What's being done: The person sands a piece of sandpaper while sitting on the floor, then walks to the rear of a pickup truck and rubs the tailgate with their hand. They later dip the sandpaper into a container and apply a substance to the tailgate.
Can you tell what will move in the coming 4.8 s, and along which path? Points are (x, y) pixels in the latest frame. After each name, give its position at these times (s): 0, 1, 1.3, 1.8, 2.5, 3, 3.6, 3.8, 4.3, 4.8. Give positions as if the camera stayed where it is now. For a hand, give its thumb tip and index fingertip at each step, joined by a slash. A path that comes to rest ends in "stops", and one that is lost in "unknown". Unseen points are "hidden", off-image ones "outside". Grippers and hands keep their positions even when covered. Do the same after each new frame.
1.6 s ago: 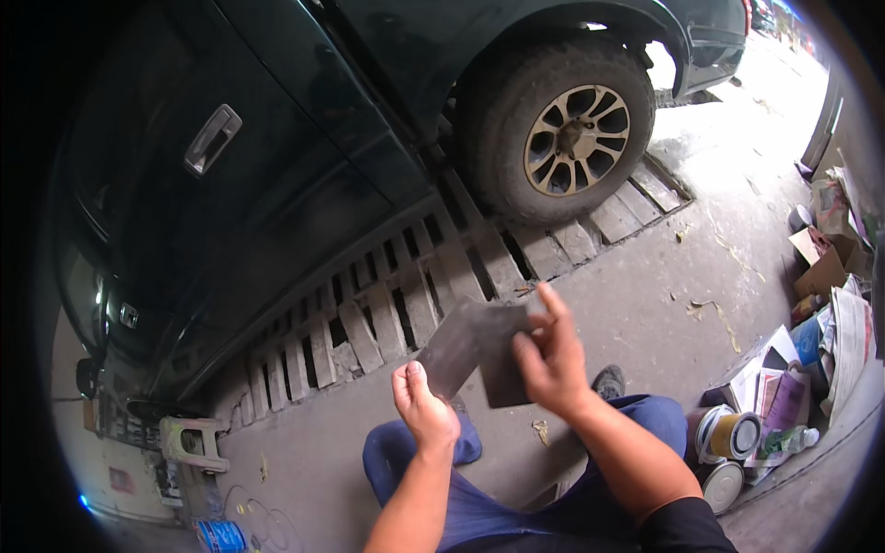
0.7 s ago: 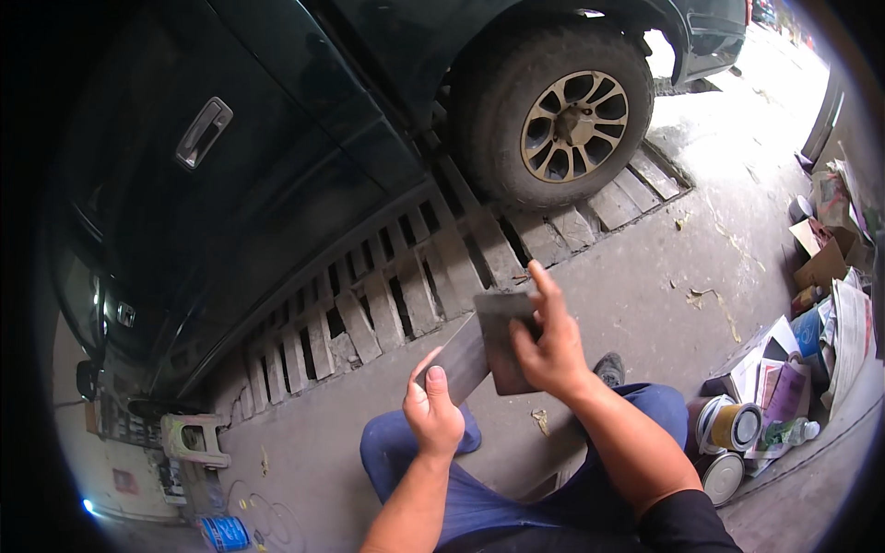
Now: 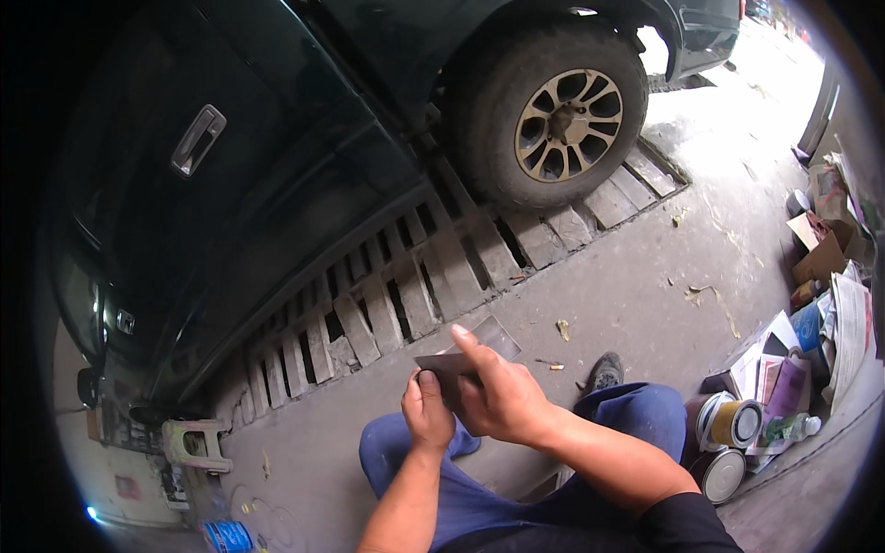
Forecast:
thin rectangular metal scraper blade: (488, 341) (450, 353) (449, 355) (442, 355) (441, 351) (437, 353) (448, 351) (449, 354) (465, 398) (479, 410)
dark rectangular metal scraper blade: (451, 379) (529, 331) (499, 355) (490, 357) (473, 381) (473, 381) (458, 388) (464, 393) (533, 329) (512, 349)
left hand: (424, 371)/(442, 354) (445, 382)/(436, 346) (457, 383)/(437, 352) (437, 361)/(436, 336) (447, 370)/(453, 352) (435, 373)/(435, 350) (436, 375)/(433, 353) (435, 378)/(437, 360) (443, 380)/(455, 371) (482, 373)/(492, 377)
right hand: (468, 381)/(462, 325) (540, 312)/(554, 249) (512, 339)/(515, 278) (506, 348)/(513, 281) (484, 373)/(480, 310) (484, 381)/(481, 315) (477, 383)/(468, 317) (477, 377)/(470, 315) (544, 309)/(559, 246) (521, 328)/(533, 263)

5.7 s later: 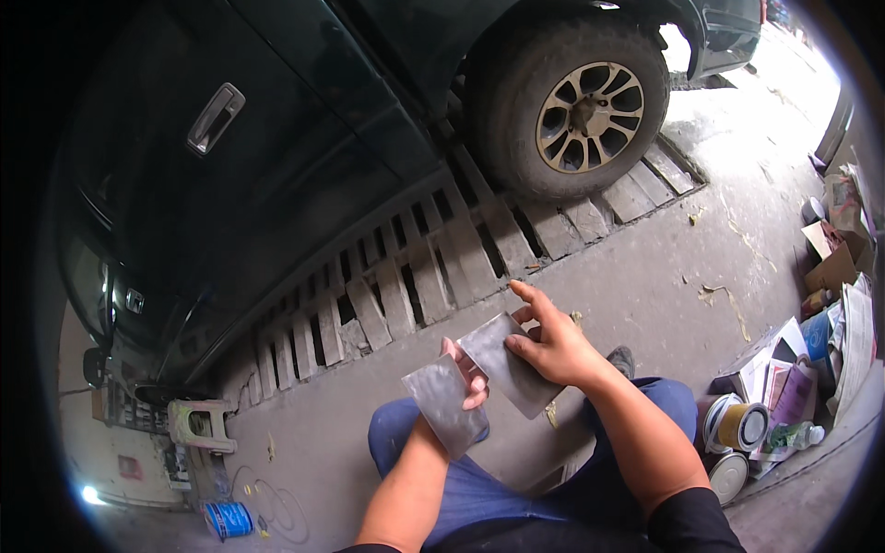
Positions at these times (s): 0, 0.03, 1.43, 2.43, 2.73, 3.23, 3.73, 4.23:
thin rectangular metal scraper blade: (444, 406) (445, 407) (411, 338) (409, 328) (406, 327) (408, 322) (421, 318) (430, 322)
dark rectangular metal scraper blade: (507, 362) (507, 363) (457, 382) (462, 369) (459, 369) (460, 362) (464, 359) (470, 339)
left hand: (451, 345)/(463, 355) (454, 347)/(467, 355) (405, 337)/(397, 300) (404, 349)/(387, 304) (399, 351)/(381, 306) (399, 339)/(397, 297) (413, 333)/(413, 293) (422, 332)/(429, 295)
right hand: (512, 344)/(517, 284) (512, 344)/(517, 284) (472, 406)/(456, 359) (464, 398)/(462, 342) (463, 397)/(461, 344) (467, 391)/(465, 338) (470, 388)/(466, 338) (474, 377)/(470, 328)

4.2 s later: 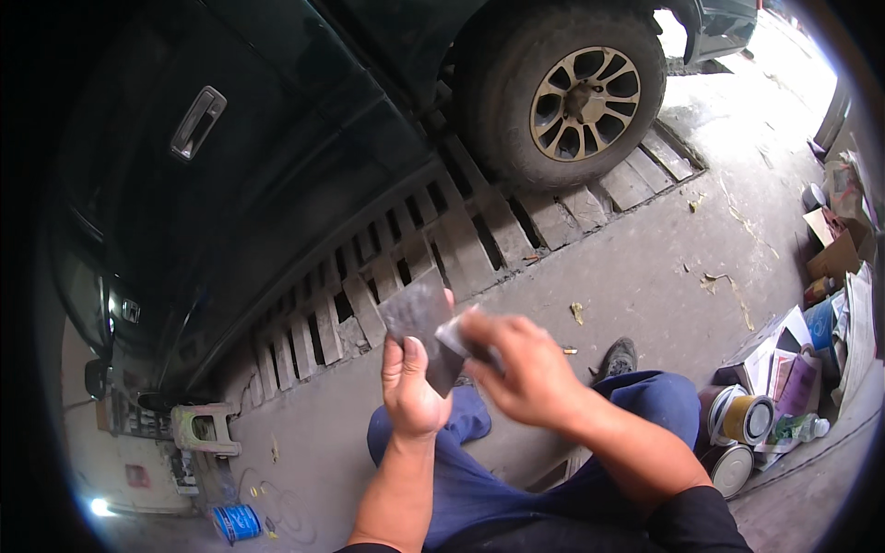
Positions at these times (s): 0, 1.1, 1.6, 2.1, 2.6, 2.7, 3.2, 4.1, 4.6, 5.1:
thin rectangular metal scraper blade: (420, 325) (410, 320) (403, 319) (401, 322) (403, 323) (402, 317) (421, 329) (430, 327) (442, 323) (445, 317)
dark rectangular metal scraper blade: (465, 341) (453, 349) (454, 361) (457, 369) (464, 362) (469, 353) (475, 334) (452, 379) (466, 362) (457, 357)
left hand: (412, 337)/(419, 297) (396, 335)/(399, 293) (390, 333)/(387, 290) (394, 345)/(383, 301) (393, 345)/(383, 299) (388, 342)/(380, 295) (402, 342)/(400, 304) (379, 372)/(422, 304) (388, 370)/(444, 307) (394, 370)/(453, 310)
right hand: (470, 380)/(464, 330) (469, 379)/(468, 326) (466, 383)/(465, 333) (465, 389)/(466, 335) (465, 384)/(469, 325) (466, 382)/(469, 328) (474, 377)/(470, 327) (459, 407)/(453, 352) (466, 388)/(467, 331) (469, 375)/(470, 322)

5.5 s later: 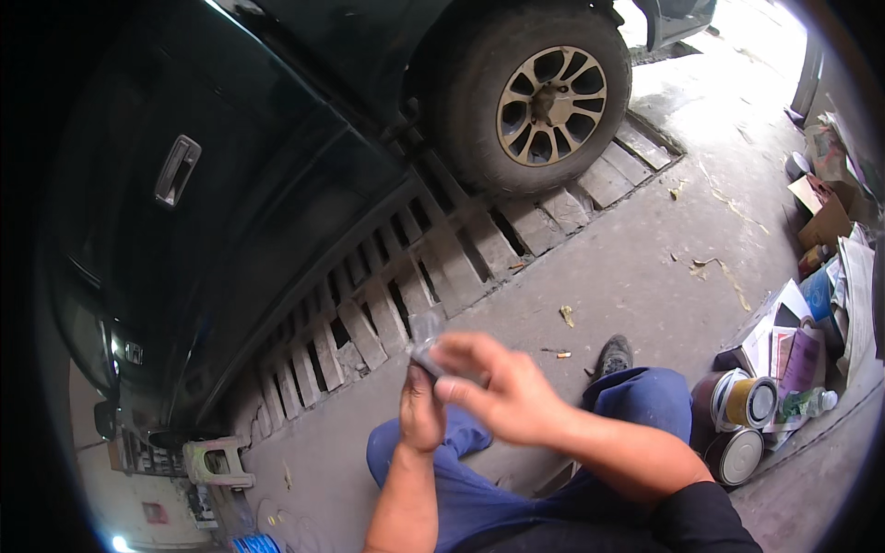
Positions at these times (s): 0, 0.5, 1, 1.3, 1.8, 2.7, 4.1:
thin rectangular metal scraper blade: (427, 330) (448, 386) (440, 384) (425, 370) (417, 376) (420, 382) (415, 375)
dark rectangular metal scraper blade: (433, 362) (458, 350) (443, 353) (457, 342) (451, 347) (501, 321) (500, 310)
left hand: (412, 371)/(442, 340) (434, 370)/(431, 328) (431, 372)/(432, 333) (410, 369)/(415, 324) (407, 373)/(425, 340) (397, 374)/(407, 350) (391, 372)/(392, 353)
right hand: (442, 389)/(446, 341) (451, 377)/(456, 329) (450, 385)/(453, 334) (460, 370)/(463, 320) (459, 384)/(445, 349) (503, 332)/(496, 281) (508, 311)/(529, 251)

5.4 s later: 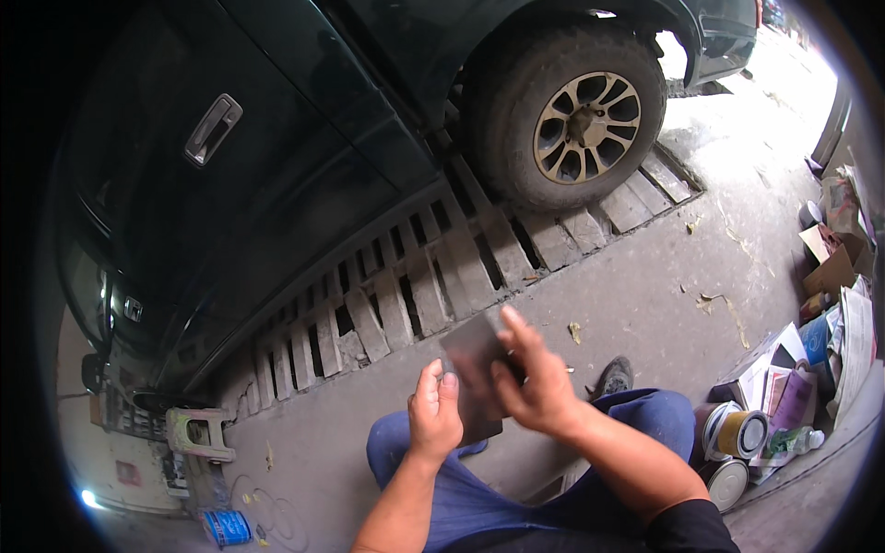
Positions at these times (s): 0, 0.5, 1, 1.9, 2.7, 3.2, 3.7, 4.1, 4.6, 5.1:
thin rectangular metal scraper blade: (474, 409) (472, 409) (465, 395) (446, 422) (462, 457) (484, 399) (477, 314) (354, 200) (261, 197) (258, 221)
dark rectangular metal scraper blade: (481, 359) (481, 354) (532, 324) (501, 421) (534, 396) (497, 340) (458, 250) (324, 152) (290, 124) (275, 60)
left hand: (448, 375)/(447, 360) (450, 377)/(447, 362) (445, 375)/(443, 365) (458, 377)/(462, 376) (471, 410)/(474, 422) (482, 337)/(481, 357) (460, 265)/(456, 281) (322, 162)/(326, 184) (262, 144)/(262, 156) (291, 120)/(305, 138)
right hand: (499, 367)/(506, 312) (495, 365)/(504, 307) (545, 321)/(560, 262) (508, 415)/(487, 356) (541, 388)/(548, 326) (537, 319)/(542, 277) (497, 285)/(506, 250) (386, 195)/(393, 118) (253, 74)/outside (288, 68)/outside

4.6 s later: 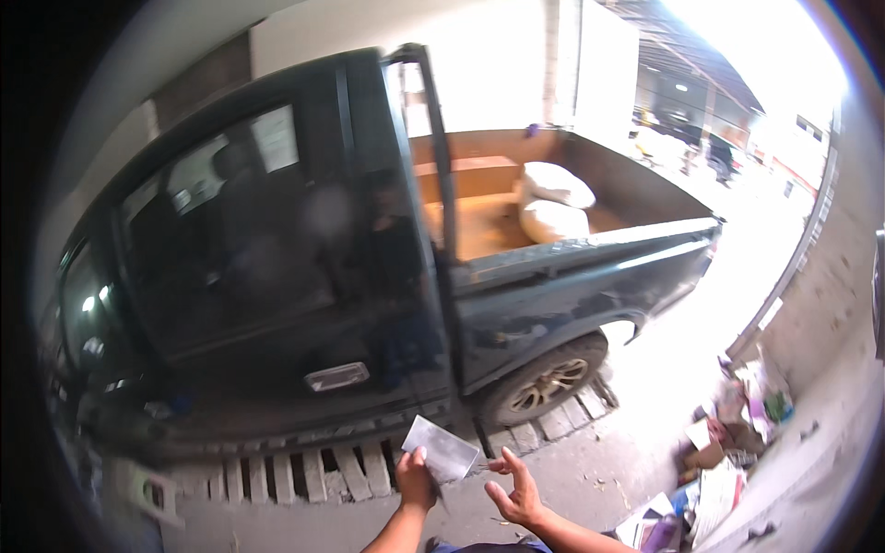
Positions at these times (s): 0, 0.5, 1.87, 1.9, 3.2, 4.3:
dark rectangular metal scraper blade: (442, 449) (493, 481) (519, 499) (517, 499) (565, 508) (669, 450)
left hand: (422, 450)/(425, 459) (448, 453)/(460, 469) outside outside (420, 552)/outside (527, 448)/(520, 450)
right hand: (486, 485)/(509, 447) (500, 490)/(524, 457) (530, 502)/(538, 473) (529, 501)/(537, 472) (575, 512)/(595, 491) (674, 454)/(691, 453)

